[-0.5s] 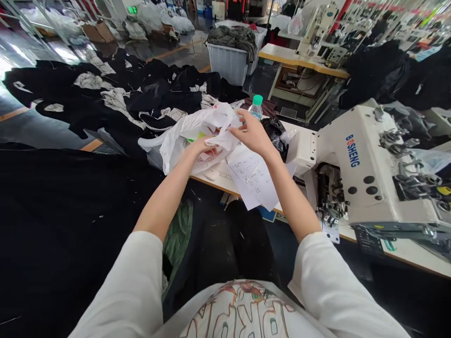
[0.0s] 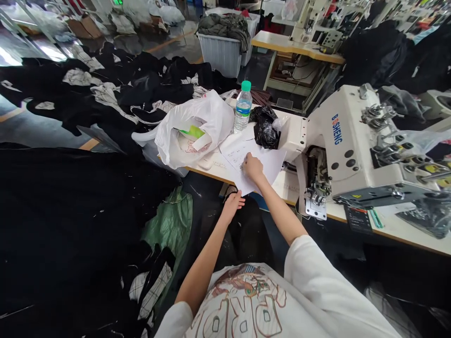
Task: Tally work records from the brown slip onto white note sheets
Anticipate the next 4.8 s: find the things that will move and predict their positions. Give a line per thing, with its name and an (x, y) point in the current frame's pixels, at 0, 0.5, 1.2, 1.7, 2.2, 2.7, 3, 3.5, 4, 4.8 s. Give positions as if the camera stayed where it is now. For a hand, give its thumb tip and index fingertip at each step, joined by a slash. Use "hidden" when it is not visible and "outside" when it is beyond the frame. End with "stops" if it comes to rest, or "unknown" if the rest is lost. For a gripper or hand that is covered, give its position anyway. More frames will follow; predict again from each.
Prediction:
white lined note sheet: (238, 179) (236, 185) (237, 182) (209, 184) (248, 173) (245, 174) (242, 175) stops
white handwritten note sheet: (252, 161) (256, 173) (257, 168) (259, 168) (274, 176) stops
white pen: hidden (267, 194) (265, 187) (258, 186) (281, 208) (262, 153) (257, 153) (264, 151) stops
left hand: (241, 189)/(242, 196) (240, 189)/(240, 194) (230, 186)/(232, 183) (190, 207)/(190, 198) (232, 185)/(230, 179) (235, 187)/(231, 180) (235, 186)/(224, 177) stops
right hand: (247, 162)/(246, 159) (265, 204)/(260, 199) (265, 195)/(257, 179) (253, 198)/(252, 186) (273, 203)/(272, 189) (248, 155)/(250, 157) (246, 158)/(250, 160) (252, 155)/(255, 158) stops

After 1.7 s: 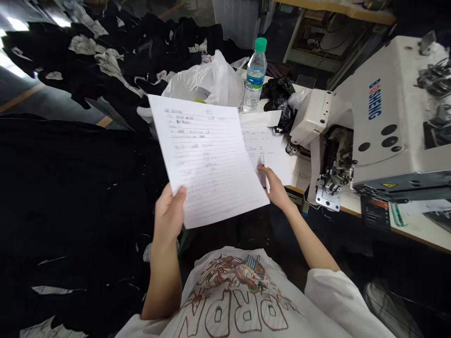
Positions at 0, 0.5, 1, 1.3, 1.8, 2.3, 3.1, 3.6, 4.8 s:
white lined note sheet: (209, 161) (254, 155) (251, 156) (248, 158) stops
white handwritten note sheet: (268, 150) (285, 161) stops
white pen: (264, 170) (287, 195) (272, 134) (267, 133) (276, 132) (275, 132) (276, 132) (274, 131) (273, 132)
left hand: (187, 184)/(189, 175) (236, 167)/(235, 161) (240, 169)/(236, 162) (240, 169)/(229, 159) (242, 168)/(232, 160) (240, 169)/(232, 160) stops
right hand: (257, 182)/(258, 170) (279, 188)/(279, 173) (257, 136)/(259, 137) (254, 139)/(259, 141) (261, 137)/(265, 139) stops

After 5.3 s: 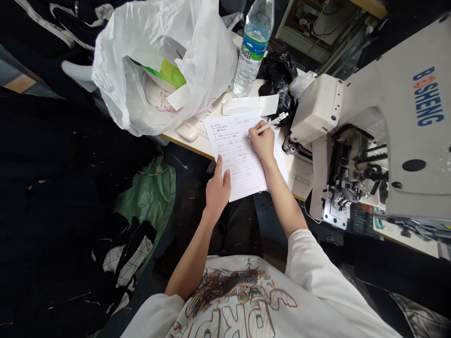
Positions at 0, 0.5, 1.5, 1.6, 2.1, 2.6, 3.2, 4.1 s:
white pen: (269, 124) (264, 139) (276, 130) (277, 130) (279, 131) (276, 135) (273, 133) (271, 132)
left hand: (227, 172)/(219, 156) (228, 172)/(220, 156) (227, 172)/(219, 156) (228, 171)/(220, 156) (201, 200)/(197, 193) (205, 208)/(199, 196) unknown
right hand: (252, 129)/(257, 134) (254, 132)/(254, 131) (255, 131)/(261, 139) (255, 130)/(261, 138) (258, 128)/(261, 136) (258, 127)/(259, 133) (256, 135)/(260, 139) (252, 139)/(258, 143)

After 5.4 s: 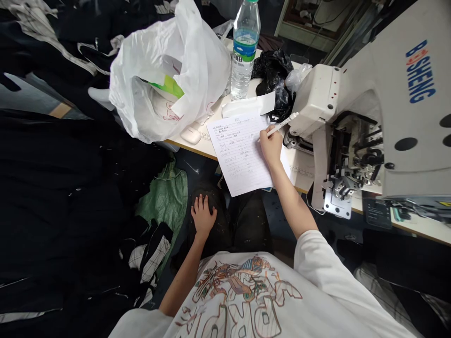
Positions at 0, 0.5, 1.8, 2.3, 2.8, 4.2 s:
white pen: (279, 127) (266, 131) (265, 122) (275, 120) (278, 120) (270, 118)
left hand: (212, 208)/(206, 197) (212, 207)/(207, 197) (212, 207)/(207, 197) (212, 206)/(207, 197) (240, 174)/(239, 174) (242, 174)/(241, 177)
right hand: (262, 130)/(266, 137) (255, 127)/(256, 129) (249, 132)/(255, 135) (257, 123)/(262, 131) (259, 115)/(258, 126) (250, 122)/(256, 127)

